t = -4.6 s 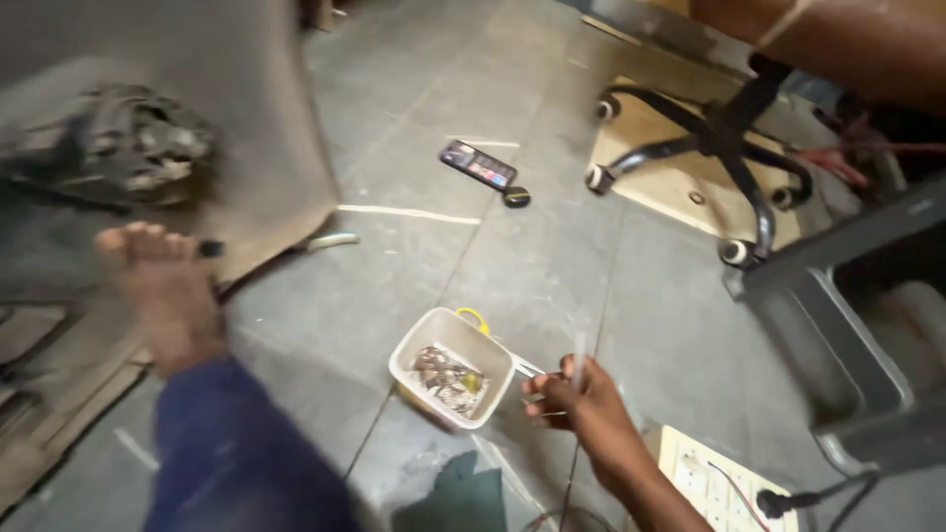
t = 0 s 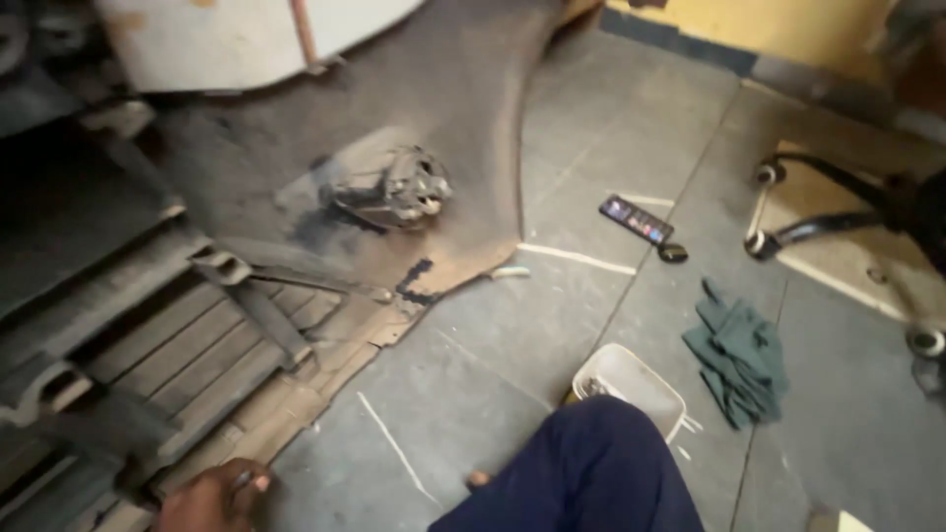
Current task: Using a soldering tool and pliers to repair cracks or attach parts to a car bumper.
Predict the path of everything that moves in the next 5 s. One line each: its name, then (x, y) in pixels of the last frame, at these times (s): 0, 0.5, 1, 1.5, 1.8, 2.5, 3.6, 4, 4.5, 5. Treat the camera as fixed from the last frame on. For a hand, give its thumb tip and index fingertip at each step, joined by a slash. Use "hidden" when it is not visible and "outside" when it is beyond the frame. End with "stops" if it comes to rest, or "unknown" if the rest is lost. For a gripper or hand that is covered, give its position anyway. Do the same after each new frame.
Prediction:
yellow soldering iron: hidden hidden (594, 224) (509, 226) (447, 252) (449, 277) (437, 282) (440, 283) (430, 282) (432, 283)
grey plastic filler strip: (241, 482) (269, 459) (291, 440) (382, 278) (382, 290) (383, 295) stops

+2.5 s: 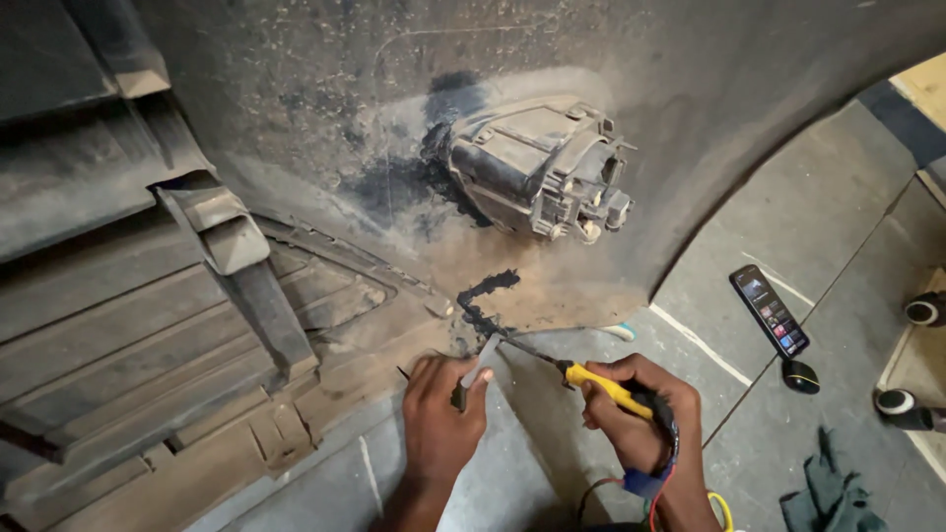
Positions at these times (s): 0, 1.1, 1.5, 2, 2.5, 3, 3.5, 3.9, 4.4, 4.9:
yellow soldering iron: (591, 381) (577, 388) (578, 390) (572, 392) stops
left hand: (486, 374)/(471, 368) (485, 378)/(469, 372) (483, 380)/(469, 375) (480, 383)/(470, 378) (479, 385)/(473, 381) (476, 387)/(472, 386) (476, 385)/(473, 384) (473, 384)/(472, 384) (471, 389)/(469, 385) (472, 386)/(465, 389)
right hand: (589, 387)/(587, 376) (575, 400)/(573, 391) (576, 397)/(576, 391) (571, 405)/(566, 395) (569, 406)/(568, 393) (567, 407)/(563, 394) (567, 406)/(566, 396) (566, 407)/(564, 396) stops

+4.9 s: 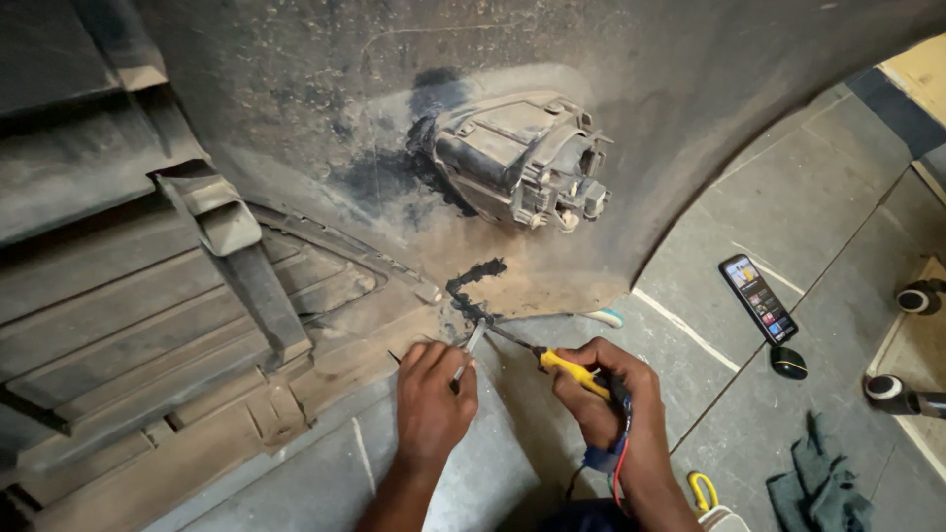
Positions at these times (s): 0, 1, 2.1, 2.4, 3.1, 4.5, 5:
yellow soldering iron: (562, 366) (560, 365) (576, 367) (587, 357) (569, 354) stops
grey plastic filler strip: (471, 343) (472, 342) (458, 340) (450, 336) stops
left hand: (470, 363)/(463, 365) (469, 362)/(460, 366) (452, 351)/(444, 344) (446, 349)/(436, 337) stops
right hand: (558, 377)/(553, 367) (557, 378)/(553, 368) (577, 375)/(575, 368) (590, 361)/(586, 354) (572, 352)/(569, 349) (559, 356)/(558, 354) (562, 358)/(559, 356)

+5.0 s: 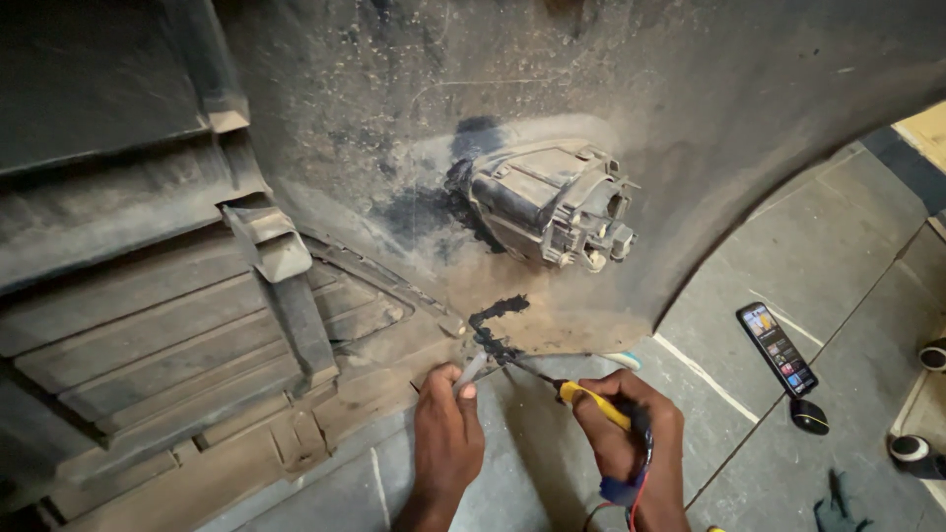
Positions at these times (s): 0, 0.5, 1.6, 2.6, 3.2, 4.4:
yellow soldering iron: (581, 396) (572, 399) (575, 393) (605, 380) (575, 349) (599, 358)
right hand: (581, 399)/(578, 397) (573, 401)/(572, 402) (574, 398)/(576, 392) (619, 391)/(604, 375) (579, 349)/(572, 342) (605, 359)/(596, 353)

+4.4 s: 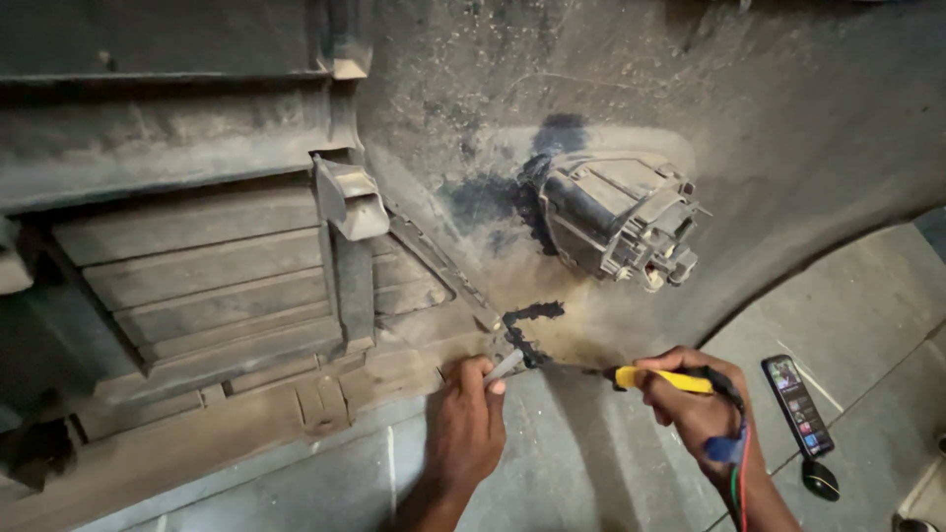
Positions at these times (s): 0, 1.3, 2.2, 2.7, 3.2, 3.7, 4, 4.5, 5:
yellow soldering iron: (640, 377) (627, 355) (619, 388) (622, 397) (604, 389) (626, 382) (616, 380) (612, 373) (623, 387)
right hand: (647, 380)/(637, 371) (634, 352)/(626, 351) (622, 385)/(619, 392) (633, 391)/(627, 404) (605, 388)/(605, 394) (632, 375)/(625, 387) (623, 369)/(618, 390) (615, 365)/(615, 376) (624, 382)/(623, 391)

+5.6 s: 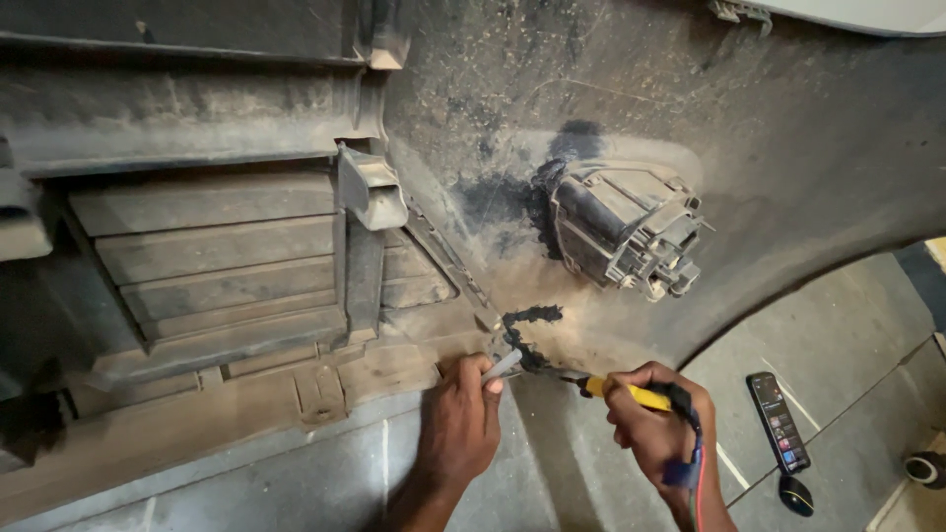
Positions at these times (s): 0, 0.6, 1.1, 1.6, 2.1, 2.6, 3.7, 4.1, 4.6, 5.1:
yellow soldering iron: (609, 389) (615, 382) (613, 368) (626, 355) (606, 394) (589, 396) (629, 371) (619, 360) (602, 341) (621, 364)
right hand: (610, 384)/(609, 391) (618, 385)/(612, 376) (619, 374)/(609, 364) (637, 354)/(628, 357) (617, 378)/(609, 395) (596, 386)/(591, 403) (639, 375)/(628, 364) (627, 366)/(616, 352) (609, 344)/(599, 334) (627, 364)/(619, 358)

